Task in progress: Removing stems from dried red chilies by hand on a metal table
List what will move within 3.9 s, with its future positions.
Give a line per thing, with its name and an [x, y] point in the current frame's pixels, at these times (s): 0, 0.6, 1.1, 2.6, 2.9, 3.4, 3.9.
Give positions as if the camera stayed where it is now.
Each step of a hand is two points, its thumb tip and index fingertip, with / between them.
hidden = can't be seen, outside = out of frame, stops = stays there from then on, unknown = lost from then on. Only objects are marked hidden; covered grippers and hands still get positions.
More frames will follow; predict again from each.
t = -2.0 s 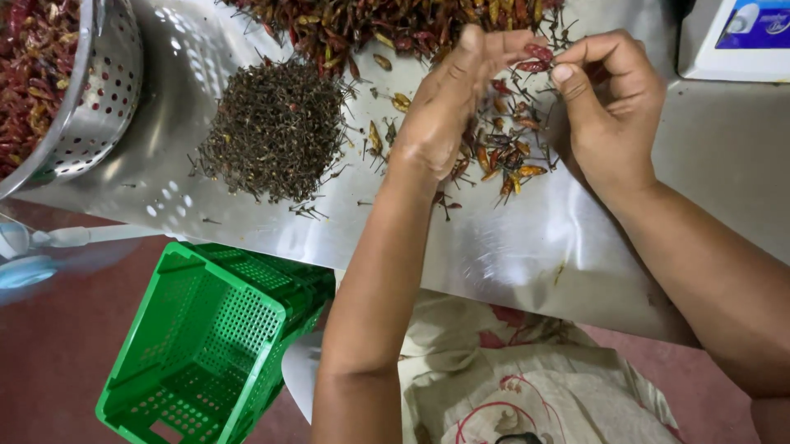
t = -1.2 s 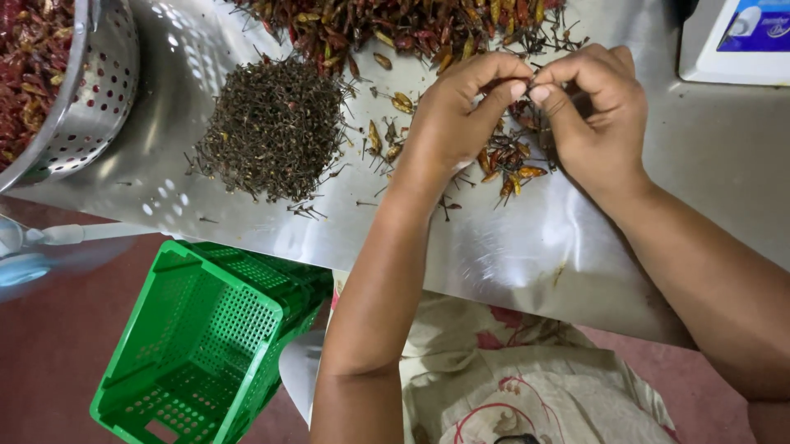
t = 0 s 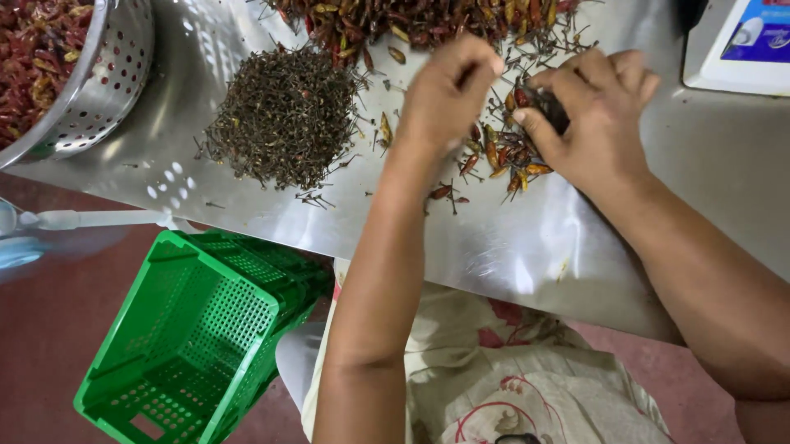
small red dried chili: [521, 97] [533, 86] [546, 79] hidden hidden hidden hidden
handful of dried chilies: hidden hidden hidden [417, 61] [424, 65] [434, 71] [497, 92]
left hand: [501, 66]/[497, 73] [517, 109]/[497, 97] [527, 66]/[537, 67] [405, 2]/[423, 22] [423, 16]/[427, 23] [446, 21]/[444, 33] [543, 98]/[542, 75]
right hand: [516, 111]/[534, 84] [546, 89]/[545, 89] [554, 73]/[560, 72] [488, 157]/[492, 116] [514, 114]/[512, 100] [520, 115]/[520, 118] [563, 74]/[566, 69]

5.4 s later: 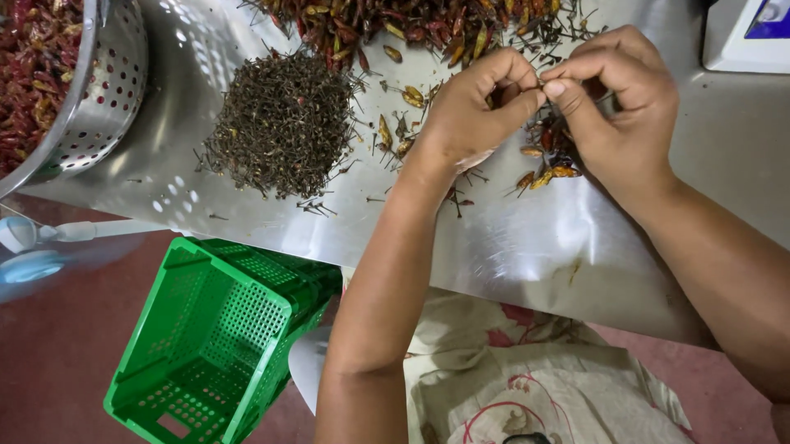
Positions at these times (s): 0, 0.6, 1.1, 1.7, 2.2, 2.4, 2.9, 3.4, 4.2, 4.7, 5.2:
left hand: [544, 94]/[524, 101] [503, 82]/[497, 92] [456, 32]/[463, 43] [490, 89]/[494, 100] [498, 46]/[496, 72] [498, 47]/[495, 73] [550, 84]/[522, 107] [535, 79]/[517, 96] [526, 90]/[537, 85] [535, 82]/[522, 94] [540, 83]/[539, 86]
right hand: [548, 74]/[551, 75] [575, 61]/[576, 80] [571, 64]/[563, 70] [588, 48]/[584, 49] [561, 128]/[553, 110] [551, 116]/[557, 108] [561, 75]/[565, 85] [572, 80]/[562, 79] [559, 77]/[555, 76] [558, 79]/[559, 79] [553, 82]/[553, 81]

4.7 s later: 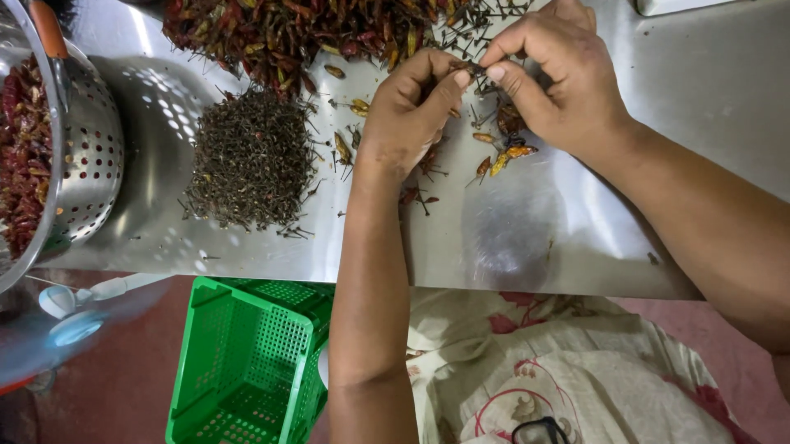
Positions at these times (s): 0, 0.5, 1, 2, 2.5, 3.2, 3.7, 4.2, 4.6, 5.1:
orange-brown dried chili: hidden hidden hidden hidden hidden [499, 62] [481, 67] hidden hidden hidden
handful of dried chilies: hidden hidden [438, 92] [396, 91] [371, 91] [424, 109] [427, 108] [430, 107] [416, 107] hidden
left hand: [465, 74]/[455, 88] [471, 73]/[473, 76] [471, 80]/[469, 81] [470, 72]/[470, 85] [309, 43]/[381, 54] [434, 52]/[447, 63] [480, 74]/[476, 84] [445, 62]/[459, 66] [427, 55]/[445, 68] [450, 61]/[455, 69]
right hand: [490, 64]/[491, 64] [489, 67]/[487, 67] [474, 88]/[489, 87] [481, 64]/[484, 85] [531, 38]/[511, 35] [506, 42]/[500, 39] [486, 52]/[488, 54] [510, 48]/[501, 31] [540, 115]/[527, 104] [516, 83]/[517, 86]

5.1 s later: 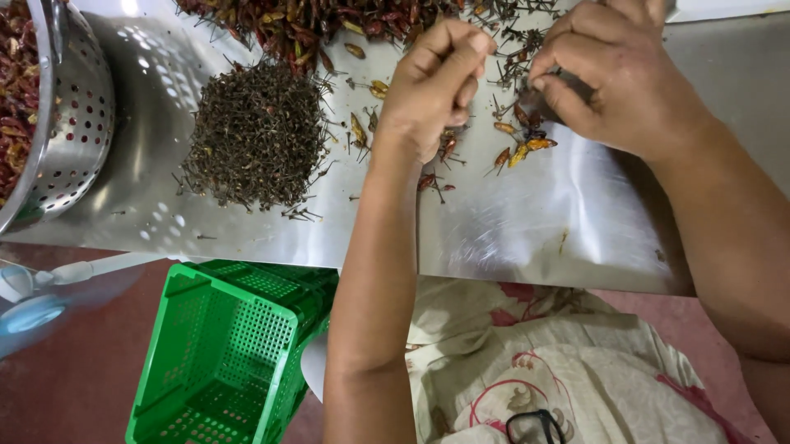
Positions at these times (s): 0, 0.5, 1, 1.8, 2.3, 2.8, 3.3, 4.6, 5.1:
handful of dried chilies: hidden hidden hidden [469, 72] [451, 70] [429, 67] [433, 75] hidden hidden
left hand: [483, 44]/[487, 53] [491, 46]/[490, 60] [490, 46]/[490, 60] [513, 69]/[505, 67] [506, 65]/[503, 68] [423, 16]/[439, 39] [442, 19]/[445, 32] [509, 46]/[504, 75] [515, 56]/[503, 83]
right hand: [539, 76]/[541, 78] [569, 42]/[554, 46] [540, 96]/[529, 77] [505, 64]/[517, 64] [511, 59]/[516, 68] [531, 67]/[524, 67] [520, 94]/[520, 96] [528, 64]/[523, 64] unknown

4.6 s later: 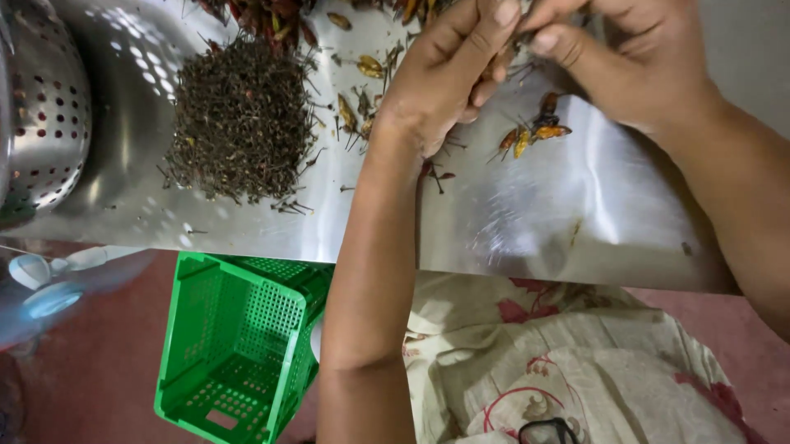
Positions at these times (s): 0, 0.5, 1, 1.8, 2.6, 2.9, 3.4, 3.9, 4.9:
handful of dried chilies: hidden hidden hidden hidden hidden [477, 53] [468, 44] [456, 33] [459, 28]
left hand: [509, 15]/[505, 50] [519, 26]/[505, 58] [510, 11]/[518, 22] [507, 21]/[485, 51] [513, 34]/[489, 58] [515, 42]/[489, 60] [508, 27]/[506, 49] [505, 20]/[507, 16] [500, 9]/[513, 2]

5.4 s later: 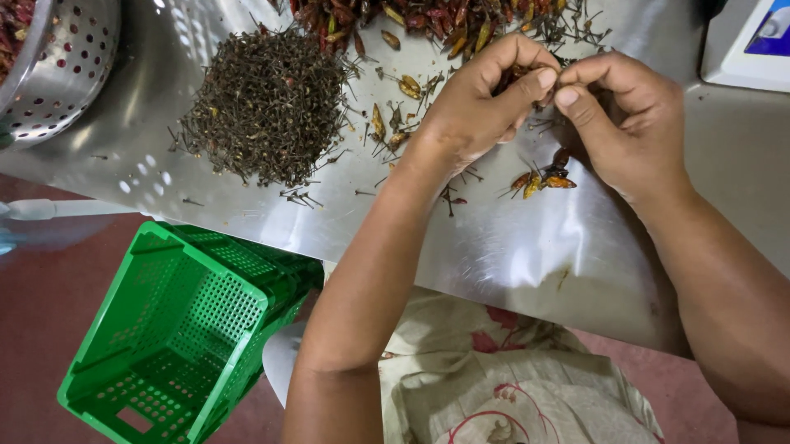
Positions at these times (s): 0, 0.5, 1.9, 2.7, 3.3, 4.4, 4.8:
left hand: [554, 76]/[556, 77] [570, 85]/[561, 92] [353, 183]/[363, 179] [544, 60]/[537, 61] [554, 89]/[551, 72] [334, 125]/[334, 118] [398, 114]/[414, 144]

